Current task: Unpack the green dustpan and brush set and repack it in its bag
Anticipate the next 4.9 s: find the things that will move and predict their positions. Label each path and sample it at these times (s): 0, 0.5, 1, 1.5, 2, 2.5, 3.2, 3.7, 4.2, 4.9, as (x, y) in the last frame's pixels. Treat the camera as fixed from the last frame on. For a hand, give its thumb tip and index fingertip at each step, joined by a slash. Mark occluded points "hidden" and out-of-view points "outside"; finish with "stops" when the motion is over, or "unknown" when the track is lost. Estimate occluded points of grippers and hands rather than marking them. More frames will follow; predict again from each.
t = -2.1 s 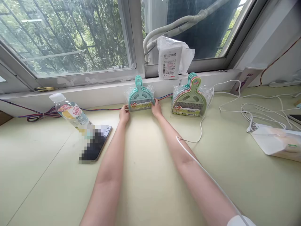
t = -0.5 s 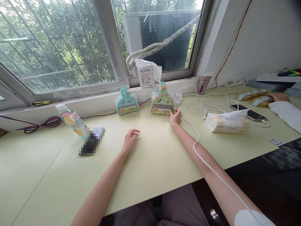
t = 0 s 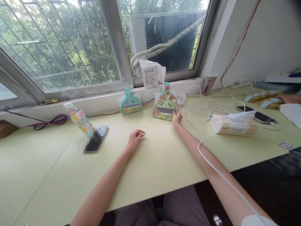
green dustpan: (166, 107) (143, 119) (132, 122) (139, 121) (143, 122) (145, 121) (134, 130) (142, 134) (146, 135) (144, 136)
green hand brush with grey bristles: (166, 108) (142, 119) (132, 121) (138, 121) (143, 122) (145, 121) (134, 130) (142, 134) (145, 135) (169, 122)
yellow-green label card: (164, 116) (145, 128) (136, 129) (146, 125) (150, 122) (153, 121) (158, 125) (162, 122) stops
clear plastic bag: (166, 108) (143, 120) (131, 123) (133, 122) (106, 127) (111, 125) (113, 124) stops
left hand: (141, 135)/(145, 134) (133, 127)/(134, 125) (128, 127)/(127, 126) (131, 127)/(135, 127) (95, 129)/(101, 124) (107, 130)/(110, 128) (124, 124)/(129, 126) (136, 131)/(139, 130) (137, 132)/(142, 130) (133, 131)/(136, 132)
right hand: (174, 112)/(175, 110) (155, 118)/(155, 112) (139, 139)/(137, 142) (147, 124)/(149, 121) (150, 122)/(152, 119) (152, 122)/(154, 119) (158, 123)/(157, 115) (142, 130)/(142, 129) (141, 131)/(144, 130) (157, 114)/(153, 123)

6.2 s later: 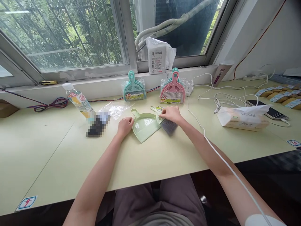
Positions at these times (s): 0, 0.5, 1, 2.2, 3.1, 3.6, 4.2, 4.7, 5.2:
green dustpan: (145, 126) (157, 127) (156, 128) (156, 127) (154, 121) (148, 120) (140, 114) (142, 115) (142, 116)
green hand brush with grey bristles: (166, 121) (158, 126) (157, 128) (157, 126) (155, 121) (149, 120) (140, 114) (142, 116) (142, 115)
yellow-green label card: (167, 111) (167, 111) (167, 111) (167, 111) (167, 111) (167, 111) (159, 122) (156, 123) (148, 121)
left hand: (132, 120)/(132, 125) (145, 126)/(146, 125) (140, 123)/(145, 122) (138, 124)/(144, 123) (140, 118)/(138, 108) (145, 124)/(143, 115) (134, 116)/(132, 110) (137, 117)/(135, 112) (140, 117)/(137, 112)
right hand: (160, 115)/(163, 116) (150, 121)/(152, 121) (149, 124)/(151, 123) (148, 124)/(149, 123) (148, 118)/(149, 116) (153, 112)/(151, 111) (159, 116)/(158, 113) (159, 115)/(160, 114) (153, 113)/(156, 112)

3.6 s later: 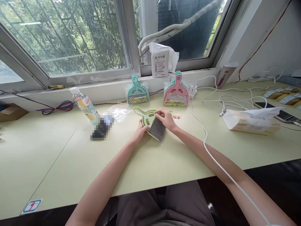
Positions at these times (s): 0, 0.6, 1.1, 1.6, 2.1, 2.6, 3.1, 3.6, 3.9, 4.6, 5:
green dustpan: (151, 122) (143, 117) (145, 118) (146, 118) (146, 118) (143, 115) (144, 115) (148, 115) stops
green hand brush with grey bristles: (152, 123) (144, 117) (145, 118) (146, 118) (146, 116) (144, 114) (144, 114) (148, 113) stops
yellow-green label card: (174, 116) (163, 125) (160, 126) (153, 124) (152, 123) (150, 118) stops
clear plastic bag: (119, 114) (119, 114) (119, 114) (119, 114) (119, 114) (119, 114) (119, 114) (117, 110) (121, 112) (111, 110) (115, 113)
left hand: (149, 127)/(147, 118) (138, 119)/(135, 113) (141, 120)/(138, 115) (144, 120)/(141, 115) (146, 125)/(141, 113) (144, 123)/(139, 114) (140, 116)/(139, 114) (128, 122)/(127, 111) (127, 122)/(129, 112) (113, 122)/(112, 112) (118, 120)/(123, 118)
right hand: (157, 114)/(155, 114) (162, 118)/(162, 115) (163, 117)/(163, 117) (156, 116)/(159, 115) (158, 115)/(161, 114) (151, 118)/(153, 115) (152, 119)/(154, 115) (154, 118)/(157, 114) stops

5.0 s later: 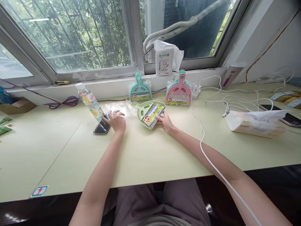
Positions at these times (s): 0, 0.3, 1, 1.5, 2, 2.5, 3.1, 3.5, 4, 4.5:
green hand brush with grey bristles: (150, 113) (150, 113) (149, 114) (148, 114) (148, 115) (148, 116) (145, 117) (145, 116) (146, 113) (149, 110)
clear plastic bag: (118, 110) (119, 111) (120, 120) (119, 119) (120, 116) (119, 113) (123, 108) (125, 109) (135, 101) (136, 104)
left hand: (120, 117)/(125, 115) (132, 117)/(133, 112) (131, 117)/(126, 114) (130, 119)/(129, 115) (126, 122)/(131, 118) (123, 121)/(127, 113) (125, 118)/(127, 108) (129, 116)/(129, 109) (130, 112)/(121, 106) (140, 112)/(140, 111)

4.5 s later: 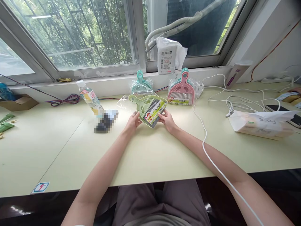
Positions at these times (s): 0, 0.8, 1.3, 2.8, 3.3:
left hand: (141, 111)/(141, 110) (142, 114)/(141, 109) (145, 116)/(145, 112) (148, 117)/(145, 109) (152, 121)/(145, 108)

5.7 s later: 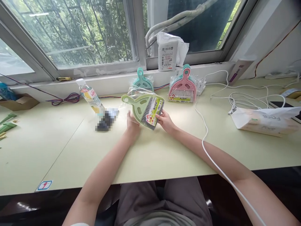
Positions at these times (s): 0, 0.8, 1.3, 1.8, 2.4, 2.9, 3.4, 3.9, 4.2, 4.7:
green dustpan: (145, 109) (145, 110) (151, 105) (154, 105) (152, 105) (152, 105) (153, 105) (154, 104) stops
green hand brush with grey bristles: (145, 108) (145, 109) (151, 105) (154, 105) (152, 104) (152, 104) (153, 104) (154, 104) stops
clear plastic bag: (141, 107) (143, 107) (149, 105) (152, 105) (151, 105) (151, 105) (152, 105) (153, 105) stops
left hand: (132, 106)/(141, 106) (140, 111)/(141, 111) (152, 115)/(152, 111) (154, 116)/(154, 113) (154, 119)/(148, 112) stops
right hand: (155, 114)/(156, 110) (152, 116)/(156, 111) (157, 112)/(161, 107) (158, 111)/(163, 107) (156, 114)/(160, 107) (156, 114)/(161, 107) (157, 114)/(161, 107) (157, 114)/(161, 107) (163, 108)/(165, 105) (164, 107)/(166, 107)

